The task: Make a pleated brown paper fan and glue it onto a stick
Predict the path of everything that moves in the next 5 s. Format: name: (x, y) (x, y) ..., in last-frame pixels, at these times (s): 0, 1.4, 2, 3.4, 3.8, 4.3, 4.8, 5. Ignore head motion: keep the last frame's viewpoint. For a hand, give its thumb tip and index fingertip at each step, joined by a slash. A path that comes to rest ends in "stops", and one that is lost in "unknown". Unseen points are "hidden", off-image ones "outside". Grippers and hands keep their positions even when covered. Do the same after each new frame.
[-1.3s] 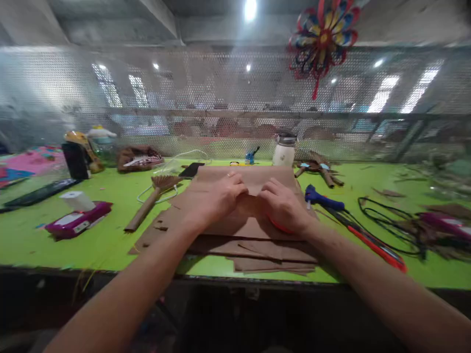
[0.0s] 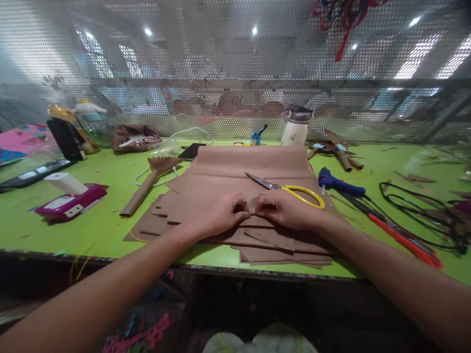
left hand: (249, 215)/(247, 215) (246, 211)/(241, 214) (249, 211)/(245, 214) (245, 211)/(235, 214) (244, 211)/(237, 214) (249, 211)/(254, 206) (253, 214)/(258, 216) (255, 214)/(259, 215)
right hand: (262, 214)/(260, 217) (267, 208)/(267, 213) (262, 211)/(261, 215) (271, 208)/(275, 212) (272, 207)/(276, 210) (273, 208)/(274, 209) (273, 209)/(275, 212) (269, 207)/(275, 212)

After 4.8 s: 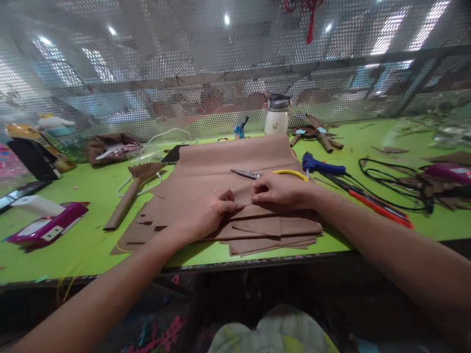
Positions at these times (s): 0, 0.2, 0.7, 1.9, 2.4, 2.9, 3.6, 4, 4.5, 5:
small brown paper sheet: (244, 198) (243, 198) (244, 199) (241, 200) (245, 203) (233, 205) (240, 212) (242, 211) (238, 209) (237, 210)
left hand: (238, 209)/(245, 210) (239, 209)/(246, 209) (238, 210)/(246, 209) (233, 215)/(247, 211) (231, 220)/(238, 218) (222, 223)/(219, 228) (237, 189)/(230, 199) (234, 201)/(232, 205) (226, 204)/(226, 207) (226, 202)/(220, 209)
right hand: (257, 201)/(260, 203) (254, 200)/(260, 204) (255, 203)/(259, 205) (254, 202)/(253, 204) (273, 217)/(268, 219) (258, 212)/(259, 215) (250, 193)/(248, 197) (246, 199)/(246, 204) (251, 199)/(249, 205) (252, 204)/(253, 207)

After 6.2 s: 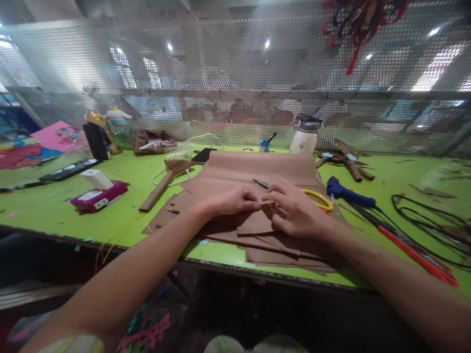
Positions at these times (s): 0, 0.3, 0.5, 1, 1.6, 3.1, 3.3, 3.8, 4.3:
small brown paper sheet: (256, 220) (261, 221) (263, 219) (270, 210) (267, 206) (261, 216) stops
left hand: (265, 206)/(257, 216) (266, 206)/(264, 213) (266, 205)/(261, 212) (260, 200)/(253, 209) (260, 195)/(254, 203) (262, 205)/(258, 209) (260, 206)/(256, 211) (254, 205)/(255, 209) (254, 206)/(252, 210)
right hand: (273, 209)/(267, 207) (269, 205)/(269, 210) (270, 202)/(272, 208) (280, 193)/(280, 198) (280, 191)/(280, 196) (264, 206)/(267, 213) (266, 207)/(268, 214) (270, 207)/(270, 214) (276, 211)/(277, 217)

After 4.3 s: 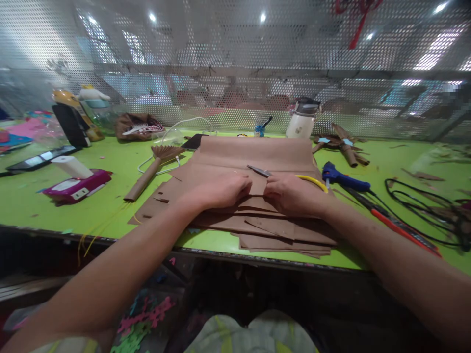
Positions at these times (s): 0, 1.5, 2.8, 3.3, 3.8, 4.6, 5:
small brown paper sheet: (256, 201) (252, 202) (261, 196) (265, 194) (272, 184) (261, 201) (251, 200)
left hand: (247, 193)/(245, 197) (259, 188)/(246, 199) (257, 186)/(258, 192) (259, 185)/(249, 194) (260, 180)/(253, 188) (260, 184)/(260, 187) (247, 191)/(244, 193)
right hand: (270, 198)/(271, 204) (268, 191)/(263, 188) (268, 185)/(268, 187) (274, 175)/(272, 180) (285, 167)/(277, 160) (265, 188)/(261, 193) (262, 195)/(261, 200)

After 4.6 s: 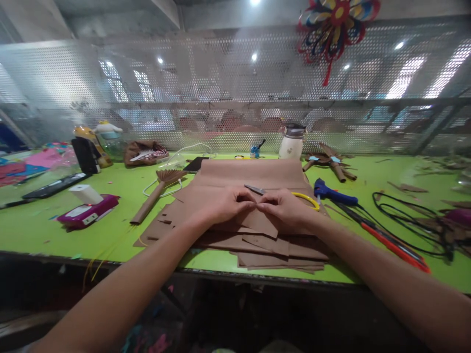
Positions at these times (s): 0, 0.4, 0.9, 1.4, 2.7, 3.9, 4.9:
small brown paper sheet: (258, 220) (249, 219) (250, 220) (252, 220) (246, 219) (251, 221) (254, 201)
left hand: (256, 204)/(257, 206) (245, 210)/(243, 212) (249, 214)/(248, 217) (244, 214)/(242, 217) (250, 208)/(248, 217) (248, 214)/(244, 220) (255, 214)/(261, 218)
right hand: (261, 207)/(258, 212) (259, 214)/(259, 218) (260, 215)/(260, 220) (266, 217)/(268, 221) (260, 214)/(257, 211) (259, 212)/(265, 220) (264, 204)/(260, 209)

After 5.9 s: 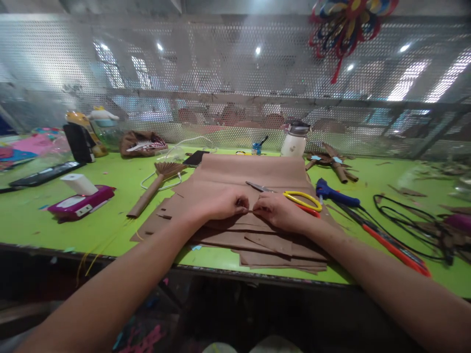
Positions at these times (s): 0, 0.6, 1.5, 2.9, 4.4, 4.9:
small brown paper sheet: (250, 216) (252, 215) (252, 212) (266, 199) (255, 214) (256, 215)
left hand: (247, 211)/(247, 213) (238, 209)/(238, 214) (254, 202)/(242, 213) (258, 200)/(255, 209) (254, 211)/(253, 214) (245, 211)/(242, 216)
right hand: (258, 211)/(254, 215) (265, 214)/(268, 218) (269, 209)/(269, 211) (282, 194)/(272, 184) (260, 213)/(256, 218) (270, 215)/(272, 219)

